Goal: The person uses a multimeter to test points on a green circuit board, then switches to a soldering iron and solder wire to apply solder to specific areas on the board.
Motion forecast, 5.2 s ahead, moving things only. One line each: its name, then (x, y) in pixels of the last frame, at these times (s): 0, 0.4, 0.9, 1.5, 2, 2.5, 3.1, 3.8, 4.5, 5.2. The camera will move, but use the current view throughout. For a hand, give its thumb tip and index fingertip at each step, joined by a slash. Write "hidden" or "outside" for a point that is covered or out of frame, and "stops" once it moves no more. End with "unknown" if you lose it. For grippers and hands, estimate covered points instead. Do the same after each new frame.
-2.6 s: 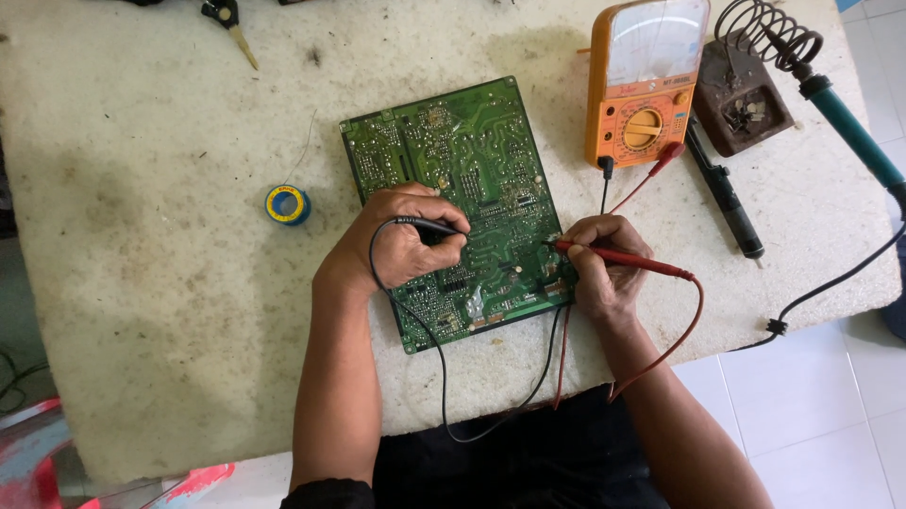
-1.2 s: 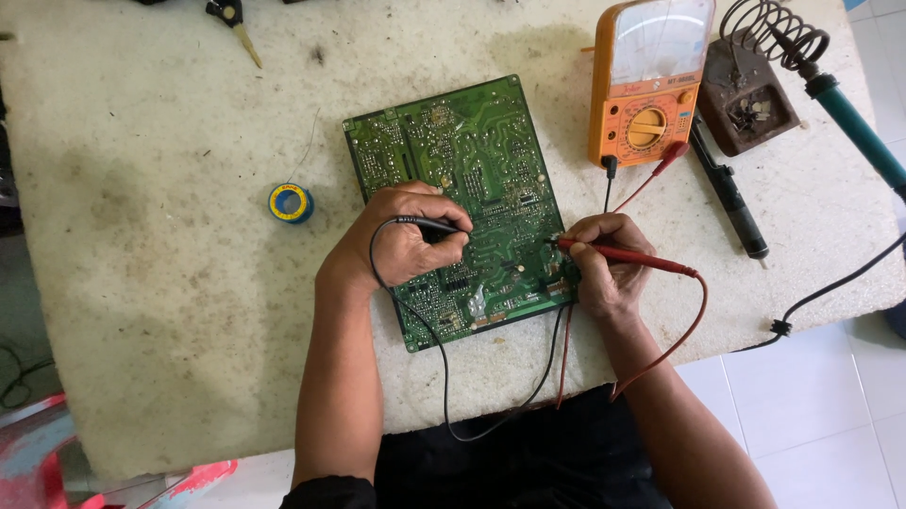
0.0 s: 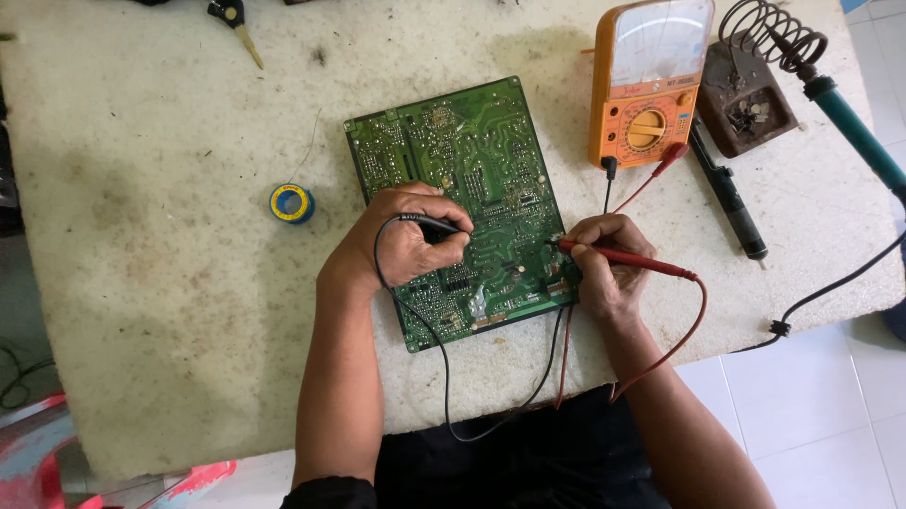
green circuit board: (463, 213) (463, 213) (463, 213) (463, 213) (462, 210) (468, 209) (466, 181) stops
black multimeter probe: (433, 222) (433, 222) (433, 223) (432, 223) (315, 165) (341, 160) (312, 153) stops
red multimeter probe: (624, 257) (623, 258) (624, 258) (640, 190) (591, 142) (574, 167) (607, 150) stops
left hand: (472, 244)/(466, 233) (471, 244)/(466, 233) (471, 243)/(464, 234) (471, 243)/(468, 231) (323, 125)/(326, 98) (362, 146)/(356, 123) (360, 144)/(337, 121) (354, 146)/(340, 125) stops
right hand: (575, 247)/(581, 242) (575, 245)/(582, 242) (577, 248)/(583, 243) (592, 171)/(603, 167) (616, 120)/(583, 82) (527, 158)/(538, 131) (557, 130)/(580, 107) stops

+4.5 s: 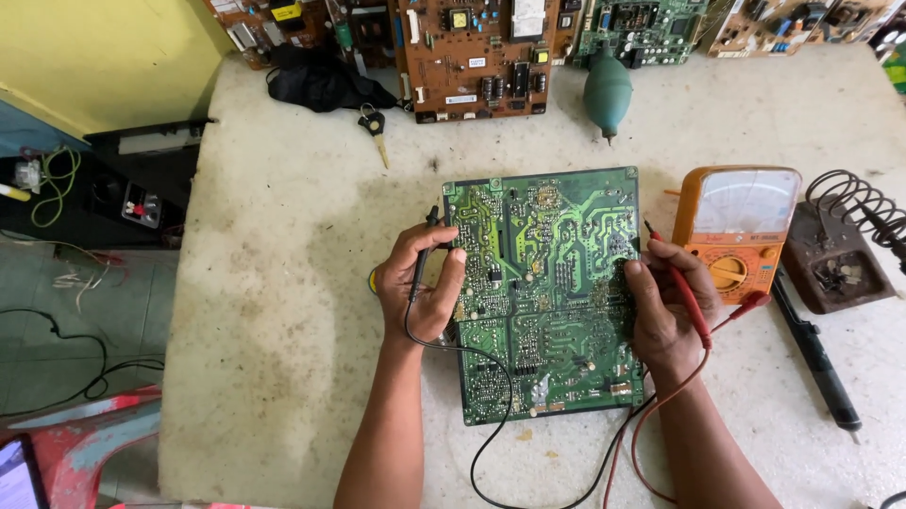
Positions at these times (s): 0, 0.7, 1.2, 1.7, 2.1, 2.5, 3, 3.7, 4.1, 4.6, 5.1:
green circuit board: (545, 296) (545, 295) (540, 297) (541, 297) (541, 297) (541, 297) (541, 297) (519, 307) (473, 349) (503, 361) (527, 338)
black multimeter probe: (422, 252) (423, 252) (444, 256) (443, 272) (602, 427) outside outside (411, 388) (329, 397) (359, 380) (381, 317)
red multimeter probe: (684, 288) (685, 289) (647, 286) (655, 300) outside outside outside (627, 402) (616, 441) (668, 406) (673, 430)
left hand: (458, 252)/(451, 237) (458, 251)/(451, 235) (462, 250)/(463, 240) (452, 253)/(458, 235) (612, 506)/(618, 484) outside outside (443, 393)/(422, 410) (371, 396)/(347, 413) (393, 384)/(372, 399) (410, 321)/(395, 334)
right hand: (634, 265)/(658, 244) (636, 265)/(658, 247) (604, 270)/(625, 244) (633, 276)/(631, 250) outside outside outside (583, 399)/(595, 387) (561, 433)/(583, 436) (612, 394)/(651, 403) (624, 430)/(659, 429)

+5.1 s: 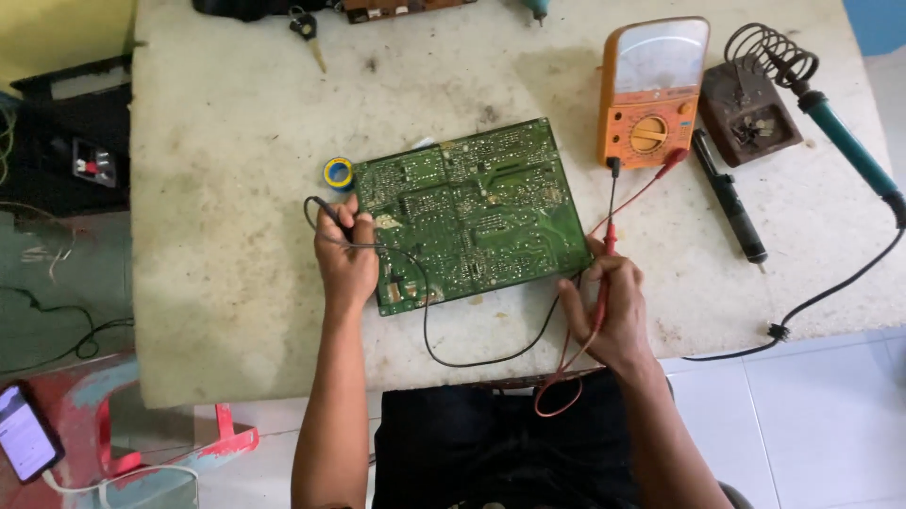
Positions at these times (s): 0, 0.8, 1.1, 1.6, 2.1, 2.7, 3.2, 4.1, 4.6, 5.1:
green circuit board: (471, 216) (506, 229) stops
black multimeter probe: (337, 221) (353, 257) (509, 319) (684, 278) stops
red multimeter probe: (604, 280) (681, 308) (736, 276) (743, 258) (746, 261) (738, 268) (737, 281) stops
teal-handled soldering iron: (841, 137) (841, 137) (841, 137) (841, 137) (841, 137) (841, 137) (841, 137) outside (636, 373) (643, 326)
left hand: (363, 217)/(349, 229) (357, 241)/(366, 250) (518, 328)/(534, 296) (669, 293)/(696, 273) (659, 306)/(686, 277) (519, 361)/(522, 345) (519, 358)/(521, 345) (518, 358)/(517, 344) (496, 369)/(496, 353) (376, 169)/(362, 157)
right hand: (561, 285)/(591, 278) (662, 313)/(674, 298) (719, 272)/(704, 257) (735, 251)/(726, 240) (725, 257)/(731, 240) (729, 265)/(730, 258) (819, 212)/(812, 193) outside (635, 377)/(639, 353) (628, 316)/(638, 297)

